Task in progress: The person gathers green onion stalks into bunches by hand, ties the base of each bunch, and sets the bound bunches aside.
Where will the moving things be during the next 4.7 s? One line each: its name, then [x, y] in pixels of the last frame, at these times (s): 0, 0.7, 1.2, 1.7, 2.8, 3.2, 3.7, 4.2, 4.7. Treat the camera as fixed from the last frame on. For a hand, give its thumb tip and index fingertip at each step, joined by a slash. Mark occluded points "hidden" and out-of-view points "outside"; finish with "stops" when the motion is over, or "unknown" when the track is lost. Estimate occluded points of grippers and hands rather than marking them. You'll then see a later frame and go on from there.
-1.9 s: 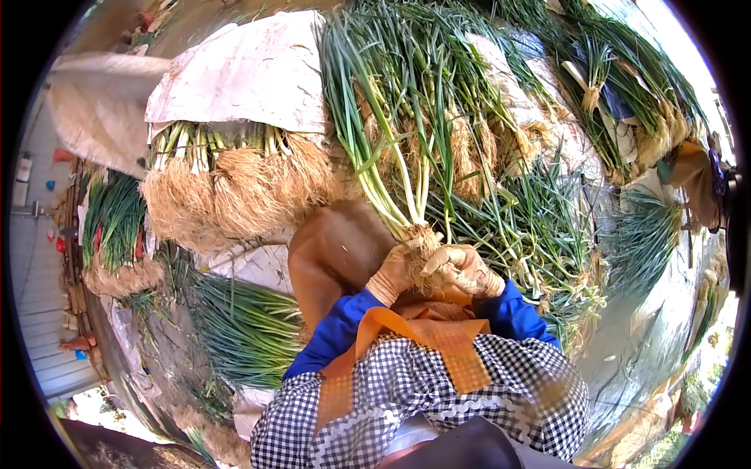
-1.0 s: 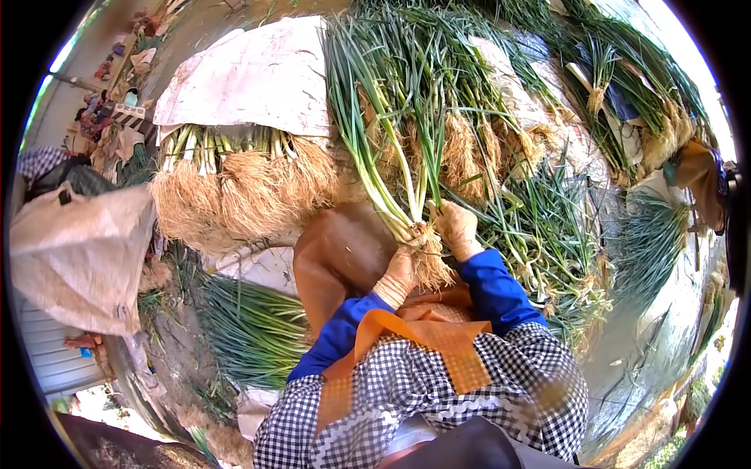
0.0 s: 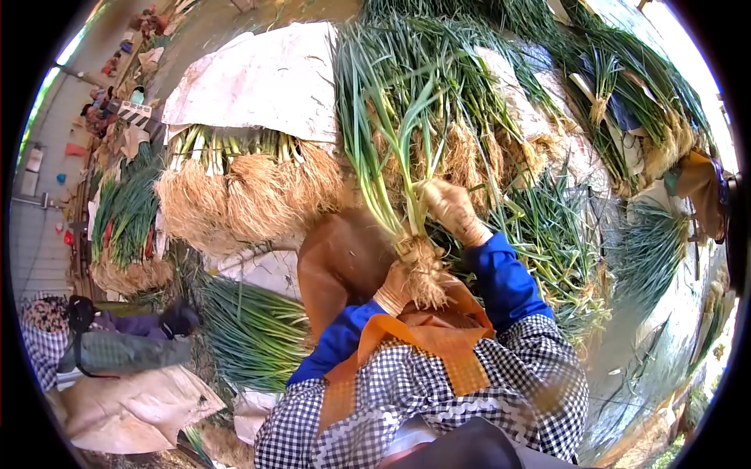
bunch of green onions: [393, 182] [392, 180] [389, 177] [395, 177] [391, 174] [394, 173] [390, 170] [384, 168] [396, 169]
left hand: [415, 252]/[436, 247] [401, 247]/[428, 240] [413, 250]/[426, 238] [418, 245]/[425, 239] [414, 237]/[419, 230] [416, 234]/[420, 228] [418, 232]/[420, 226] [413, 231]/[419, 225] [425, 249]/[408, 218]
right hand: [424, 188]/[420, 193] [495, 228]/[491, 238] [412, 195]/[410, 192] [442, 178]/[446, 186] [421, 177]/[426, 182] [434, 187]/[440, 193] [436, 208]/[437, 216] [512, 280]/[514, 279] [392, 207]/[395, 170]

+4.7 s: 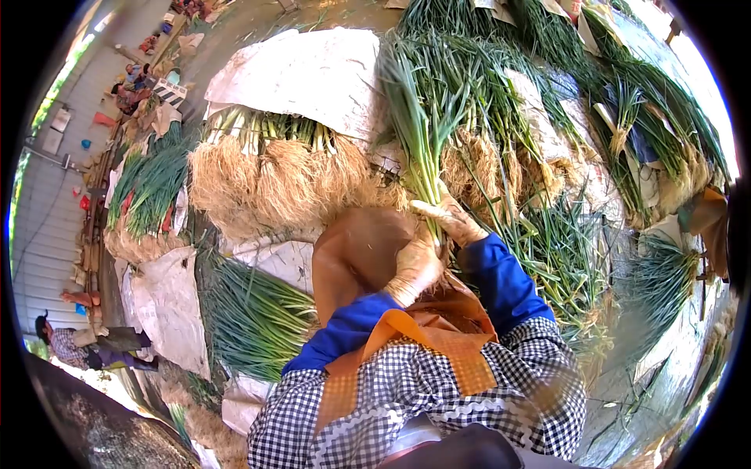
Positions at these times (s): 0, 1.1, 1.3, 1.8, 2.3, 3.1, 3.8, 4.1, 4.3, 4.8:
bunch of green onions: [422, 170] [462, 181] [456, 176] [336, 187] [207, 234] [178, 330] [260, 352] [245, 333] hidden hidden
bunch of green onions: hidden hidden hidden hidden hidden hidden hidden hidden [469, 102] [450, 142]
left hand: [441, 250]/[428, 219] [470, 245]/[472, 237] [460, 249]/[463, 230] [269, 233]/[271, 222] [140, 161]/[155, 136] [206, 361]/[206, 362] [288, 337]/[279, 342] [290, 283]/[281, 276] [330, 240]/[327, 230] [446, 219]/[438, 196]
right hand: [416, 203]/[422, 171] [466, 188]/[471, 182] [469, 125]/[471, 122] [568, 147]/[572, 145] [323, 246]/[286, 233] [506, 256]/[509, 256] [506, 195]/[500, 195] [489, 135]/[495, 134] [467, 124]/[477, 125] [456, 185]/[454, 187]

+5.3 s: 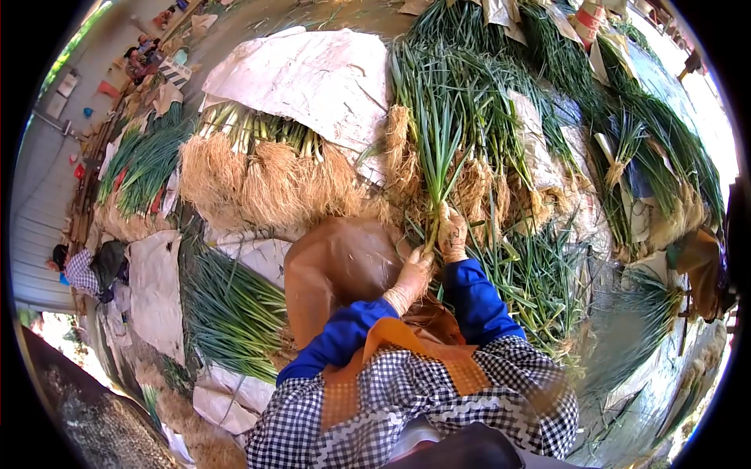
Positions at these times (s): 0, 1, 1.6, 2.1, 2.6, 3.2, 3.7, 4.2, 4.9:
left hand: [432, 254]/[434, 244] [425, 240]/[430, 236] [407, 246]/[411, 247] [418, 255]/[420, 250] [407, 247]/[413, 248] [420, 265]/[419, 252] [416, 259]/[419, 255] [409, 259]/[418, 268] [421, 264]/[423, 258]
right hand: [444, 206]/[437, 211] [496, 296]/[506, 301] [417, 243]/[425, 253] [424, 232]/[430, 233] [461, 267]/[458, 266] [415, 254]/[428, 259] [413, 256]/[415, 251] [413, 261]/[411, 246] [411, 260]/[414, 263]

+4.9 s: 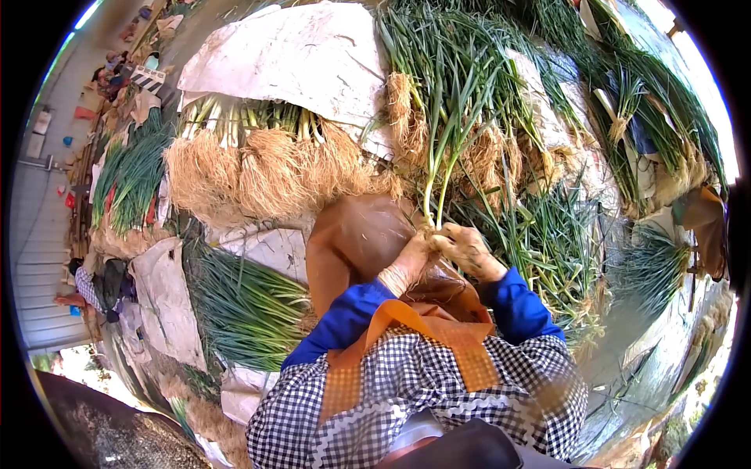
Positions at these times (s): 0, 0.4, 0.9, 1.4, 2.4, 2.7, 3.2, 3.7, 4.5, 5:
bunch of green onions: [442, 164] [444, 165] [431, 156] [342, 117] [416, 168] [419, 172] [406, 169] [407, 170] [306, 110] [400, 166]
left hand: [441, 238]/[442, 232] [444, 240]/[444, 231] [404, 212]/[424, 213] [377, 180]/[380, 175] [439, 219]/[441, 219] [435, 222]/[441, 225] [432, 221]/[432, 215] [435, 232]/[439, 222] [346, 160]/[358, 152] [453, 231]/[452, 222]
right hand: [435, 238]/[437, 240] [464, 229]/[462, 213] [478, 236]/[469, 238] [458, 118]/[459, 123] [493, 285]/[499, 285] [470, 192]/[451, 200] [458, 197]/[455, 214] [499, 237]/[508, 233] [415, 110]/[429, 112] [450, 203]/[447, 196]

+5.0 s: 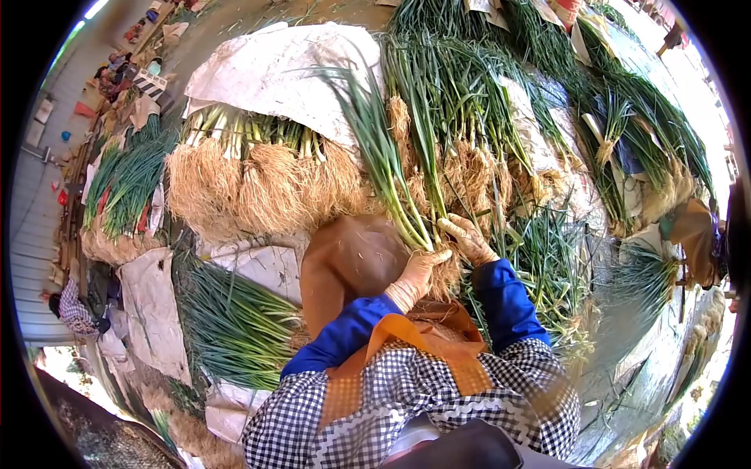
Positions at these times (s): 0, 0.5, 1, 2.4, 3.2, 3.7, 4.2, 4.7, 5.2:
bunch of green onions: [397, 188] [396, 190] [403, 191] [405, 188] [401, 175] [393, 177] [388, 181] [386, 168] [316, 162]
left hand: [446, 250]/[445, 242] [437, 249]/[436, 239] [437, 239]/[436, 235] [436, 246]/[432, 238] [419, 231]/[424, 228] [414, 226]/[418, 223] [414, 235]/[422, 229] [406, 230]/[416, 217] [380, 211]/[379, 205]
right hand: [444, 224]/[440, 218] [439, 199]/[450, 200] [458, 208]/[450, 217] [444, 185]/[452, 184] [423, 203]/[417, 198] [451, 198]/[445, 205] [468, 207]/[462, 216] [448, 170]/[448, 172] [422, 133]/[421, 128]

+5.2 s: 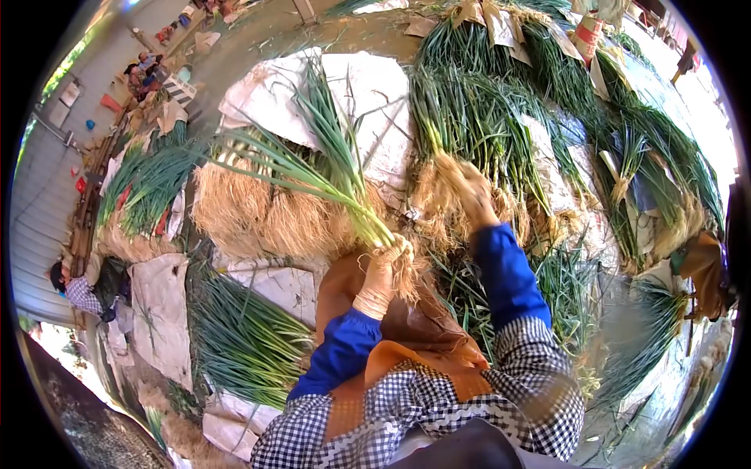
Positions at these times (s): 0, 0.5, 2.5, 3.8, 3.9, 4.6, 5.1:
bunch of green onions: [346, 193] [418, 225] [432, 224] [436, 221] stops
left hand: [403, 246]/[403, 239] [452, 287]/[455, 279] [452, 283]/[453, 271] [453, 283]/[455, 275] [452, 280]/[452, 273] stops
right hand: [448, 173]/[447, 167] [463, 250]/[468, 245] [453, 230]/[454, 234] [469, 209]/[474, 211] [471, 211]/[472, 214] [500, 325]/[506, 319] [480, 314]/[488, 304]

